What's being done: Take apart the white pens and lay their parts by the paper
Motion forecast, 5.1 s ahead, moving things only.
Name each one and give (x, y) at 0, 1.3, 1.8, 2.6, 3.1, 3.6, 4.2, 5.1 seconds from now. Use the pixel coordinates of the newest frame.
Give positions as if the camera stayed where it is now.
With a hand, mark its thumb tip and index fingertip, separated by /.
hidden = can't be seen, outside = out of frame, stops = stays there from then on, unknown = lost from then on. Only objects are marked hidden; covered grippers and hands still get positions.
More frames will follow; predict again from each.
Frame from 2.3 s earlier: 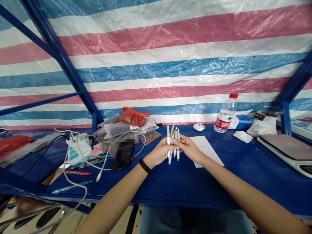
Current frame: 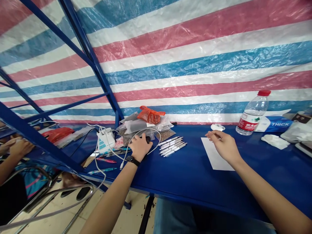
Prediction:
white pen (barrel): hidden (182, 142) (182, 137) (211, 141) (205, 141) (206, 137) (207, 141) (205, 143)
left hand: (150, 142)/(143, 136) (175, 144)/(177, 144) (176, 139)/(177, 142) (212, 139)/(209, 150) (209, 137)/(205, 146) (211, 136)/(207, 145) (213, 140)/(205, 146) (211, 142)/(207, 148)
right hand: (208, 132)/(206, 137) (226, 136)/(224, 138) (223, 133)/(225, 138) (210, 131)/(213, 143) (206, 133)/(204, 134) (208, 131)/(205, 128) (208, 135)/(204, 126) (228, 121)/(228, 121)

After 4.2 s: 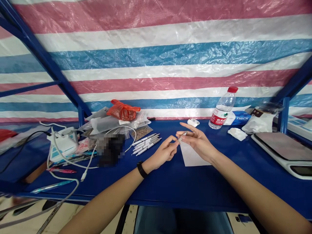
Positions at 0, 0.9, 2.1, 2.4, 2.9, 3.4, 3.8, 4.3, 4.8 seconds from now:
white pen (barrel): (177, 141) (176, 143) (168, 140) (169, 148) (173, 156) (173, 161) (171, 162) (165, 160) (163, 163)
grey pen grip section: hidden (199, 123) (194, 141) (194, 145) (182, 141) (179, 154) (178, 155) (169, 148) (168, 150)
black ink refill: hidden (182, 138) (177, 132) (177, 136) (173, 137) (176, 140) (178, 142) (182, 155) (177, 161)
left hand: (182, 141)/(176, 145) (181, 142)/(178, 147) (173, 136)/(174, 141) (178, 139)/(175, 144) (178, 140)/(174, 144) (183, 147)/(177, 146) (186, 150)/(176, 148) (174, 146)/(172, 143) (174, 148)/(171, 146)
right hand: (179, 136)/(177, 124) (197, 120)/(199, 118) (187, 147)/(190, 144) (187, 152)/(190, 148) (171, 143)/(181, 143) (170, 142)/(180, 143) (177, 134)/(181, 138) (175, 139)/(181, 143) (178, 146)/(181, 146)

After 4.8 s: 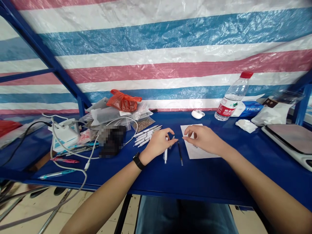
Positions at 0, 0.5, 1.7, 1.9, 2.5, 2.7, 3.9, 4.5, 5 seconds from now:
white pen (barrel): (166, 155) (166, 147) (169, 137) (178, 137) (180, 145) (186, 139) (177, 148) stops
white pen (barrel): hidden hidden hidden hidden hidden hidden hidden (158, 134) (175, 129)
left hand: (178, 140)/(175, 138) (172, 135)/(170, 133) (172, 131)/(170, 126) (179, 128)/(175, 125) (172, 140)/(173, 142) (170, 139)/(170, 141) (157, 133)/(158, 134) (153, 137)/(153, 137) (174, 131)/(175, 131)
right hand: (183, 138)/(185, 138) (186, 157)/(183, 148) (174, 141)/(174, 140) (173, 139)/(178, 144) (177, 144)/(188, 153) (183, 135)/(192, 146) (186, 136)/(184, 139) (191, 133)/(191, 135) (177, 121)/(183, 135)

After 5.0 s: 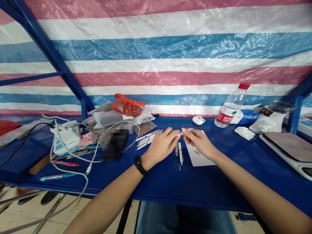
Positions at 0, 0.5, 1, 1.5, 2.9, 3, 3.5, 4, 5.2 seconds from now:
white pen (barrel): (178, 135) (176, 136) (178, 136) (179, 136) (176, 138) (176, 138) (163, 144) (163, 151) (166, 148)
grey pen grip section: hidden hidden hidden hidden (198, 141) (198, 140) (177, 141) (170, 150) (170, 150)
black ink refill: hidden hidden hidden hidden (185, 130) (185, 131) (169, 126) (170, 136) (176, 157)
left hand: (178, 136)/(178, 136) (184, 136)/(180, 141) (184, 136)/(180, 141) (185, 136)/(179, 141) (181, 135)/(180, 141) (181, 134)/(180, 140) (169, 131)/(167, 135) (173, 139)/(169, 143) (170, 138)/(168, 141)
right hand: (181, 127)/(186, 141) (179, 130)/(182, 132) (183, 130)/(180, 118) (182, 129)/(182, 120) (195, 150)/(194, 147) (194, 147)/(194, 144) (171, 145)/(172, 140) (173, 134)/(168, 134) (180, 129)/(177, 136)

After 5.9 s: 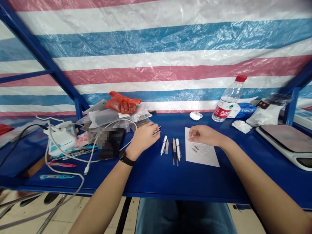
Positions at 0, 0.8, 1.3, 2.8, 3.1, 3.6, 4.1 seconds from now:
white pen (barrel): hidden hidden hidden (174, 133) (175, 132) (173, 133) (172, 139)
white earbud case: (196, 116) (198, 122) (195, 128) stops
left hand: (158, 133)/(158, 135) (199, 148)/(196, 143) (150, 139)/(149, 137) (180, 134)/(178, 138) (178, 133)/(176, 141) (177, 134)/(172, 141) (178, 135)/(179, 142)
right hand: (188, 140)/(191, 139) (197, 127)/(197, 123) (200, 121)/(201, 121) (176, 127)/(176, 116) (176, 128)/(175, 117) (174, 128)/(175, 122) (197, 110)/(199, 107)

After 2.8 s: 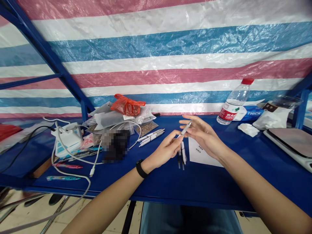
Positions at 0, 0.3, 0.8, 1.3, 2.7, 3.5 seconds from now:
white pen (barrel): (181, 135) (182, 135) (180, 136) (178, 141) (175, 140) (172, 138)
grey pen grip section: hidden hidden hidden (204, 115) (211, 129) (194, 132)
left hand: (187, 136)/(184, 141) (185, 136)/(182, 144) (184, 137)/(179, 144) (185, 137)/(185, 144) (182, 140)/(179, 144) (180, 137)/(178, 140)
right hand: (183, 129)/(182, 118) (182, 131)/(181, 119) (181, 131)/(181, 124) (204, 113)/(206, 109) (203, 128)/(206, 127) (186, 131)/(187, 130)

